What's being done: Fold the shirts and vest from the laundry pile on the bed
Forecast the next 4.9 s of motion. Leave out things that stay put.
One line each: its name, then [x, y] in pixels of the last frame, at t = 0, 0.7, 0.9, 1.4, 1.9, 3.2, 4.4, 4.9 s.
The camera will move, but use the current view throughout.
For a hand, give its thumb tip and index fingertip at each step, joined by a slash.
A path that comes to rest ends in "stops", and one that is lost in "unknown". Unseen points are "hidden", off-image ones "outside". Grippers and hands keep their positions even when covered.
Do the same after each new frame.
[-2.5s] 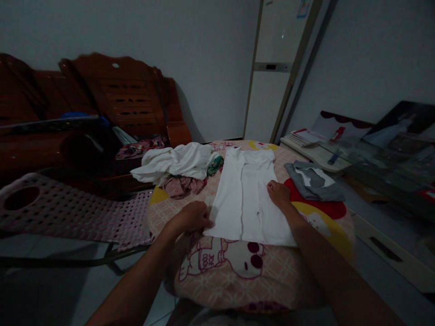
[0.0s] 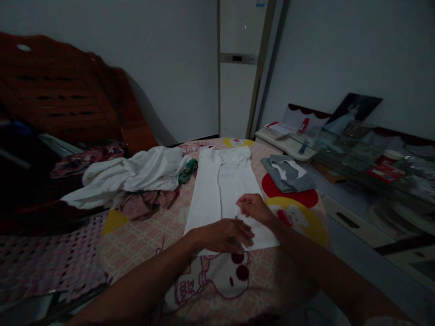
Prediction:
white short-sleeved shirt: [226, 194] [227, 195] [227, 193] [227, 176] [225, 173] [226, 212] stops
left hand: [243, 251]/[252, 249] [216, 251]/[225, 238] [211, 240]/[222, 237] [208, 169]/[216, 164] [208, 199]/[215, 196] [205, 170]/[203, 171] [206, 166]/[209, 165] [205, 159]/[206, 159]
right hand: [238, 205]/[238, 208] [253, 243]/[242, 242] [259, 232]/[249, 233] [250, 171]/[242, 166] [244, 196]/[241, 197] [216, 188]/[219, 185] [217, 182]/[217, 172] [219, 187]/[221, 190]

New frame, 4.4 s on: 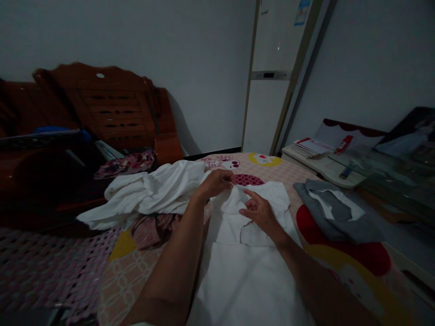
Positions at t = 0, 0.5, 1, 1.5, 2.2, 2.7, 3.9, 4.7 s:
left hand: [230, 188]/[234, 187] [230, 178]/[230, 178] [225, 187]/[225, 187] [224, 176]/[225, 178] [217, 183]/[220, 177] [224, 189]/[230, 180] [245, 206]/[250, 203] [253, 211]/[262, 207]
right hand: [241, 210]/[242, 196] [244, 217]/[246, 221] [237, 224]/[236, 230] [260, 200]/[260, 203] [260, 206]/[261, 207] [258, 203]/[259, 207] [251, 223]/[245, 224] [264, 201]/[266, 201]

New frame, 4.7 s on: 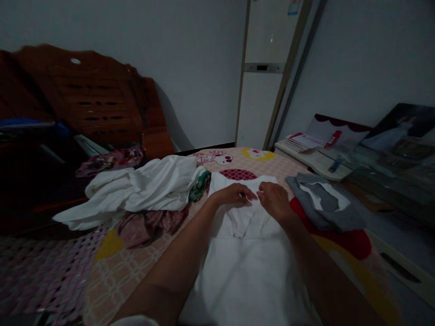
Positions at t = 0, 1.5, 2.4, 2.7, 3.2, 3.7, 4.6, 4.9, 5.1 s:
left hand: [246, 205]/[254, 200] [242, 191]/[246, 178] [248, 210]/[255, 210] [245, 210]/[243, 213] [261, 237]/[261, 229] [247, 208]/[244, 205] [221, 245]/[225, 234] [221, 246]/[222, 239] [225, 248]/[224, 243]
right hand: [256, 195]/[258, 195] [276, 187]/[269, 183] [271, 192]/[267, 186] [271, 192]/[267, 186] [271, 192]/[267, 187] [266, 195]/[263, 187] [279, 245]/[274, 236] [279, 248]/[278, 243] [279, 251]/[279, 247]

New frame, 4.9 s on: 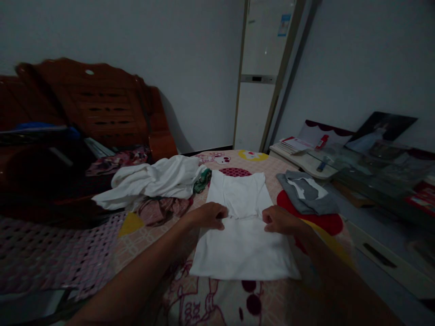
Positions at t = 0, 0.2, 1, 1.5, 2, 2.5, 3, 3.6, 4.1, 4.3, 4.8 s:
white short-sleeved shirt: [242, 225] [242, 224] [241, 208] [241, 207] [239, 203] [240, 202] [239, 202] [240, 205] [240, 207] [240, 204] [243, 212]
left hand: [220, 228]/[221, 222] [224, 228]/[223, 225] [221, 183]/[224, 183] [221, 178]/[226, 173] [224, 201]/[224, 190] [211, 199]/[211, 190] [237, 218]/[239, 201] [215, 182]/[214, 176] [219, 178]/[217, 172] [219, 177]/[217, 165] [211, 207]/[217, 204]
right hand: [268, 229]/[268, 226] [268, 231]/[268, 228] [259, 184]/[255, 182] [258, 181]/[255, 176] [250, 203]/[248, 193] [248, 227]/[243, 211] [249, 219]/[244, 207] [264, 185]/[263, 182] [262, 182]/[260, 179] [263, 180]/[262, 177] unknown

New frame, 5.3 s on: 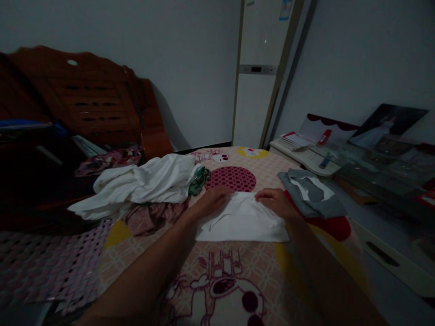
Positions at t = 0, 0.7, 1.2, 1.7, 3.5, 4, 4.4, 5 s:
white short-sleeved shirt: [241, 218] [242, 217] [242, 218] [242, 217] [239, 215] [260, 200] [304, 194] [305, 193]
left hand: [225, 198]/[232, 193] [232, 207]/[239, 199] [232, 206]/[239, 199] [231, 207]/[239, 198] [212, 195]/[207, 188] [214, 191]/[214, 186] [216, 193]/[216, 188] [217, 194]/[217, 190]
right hand: [261, 200]/[257, 200] [272, 204]/[283, 210] [279, 212]/[287, 217] [282, 214]/[290, 216] [235, 197]/[237, 197] [261, 180]/[272, 184] [313, 183]/[316, 188] [319, 182]/[324, 183]

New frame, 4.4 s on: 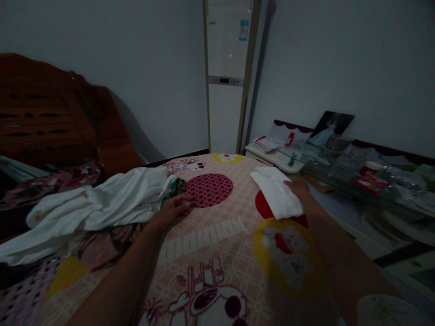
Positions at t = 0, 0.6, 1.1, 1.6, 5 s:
plain white garment: [102, 202] [102, 202] [102, 202] [102, 202] [219, 197]
left hand: [192, 203]/[193, 199] [193, 204]/[194, 201] [194, 205]/[194, 203] [192, 206]/[195, 205] [182, 208]/[177, 208]
right hand: [283, 181]/[286, 185] [287, 180]/[291, 180] [271, 183]/[269, 180] [245, 193]/[245, 187] [260, 185]/[259, 178]

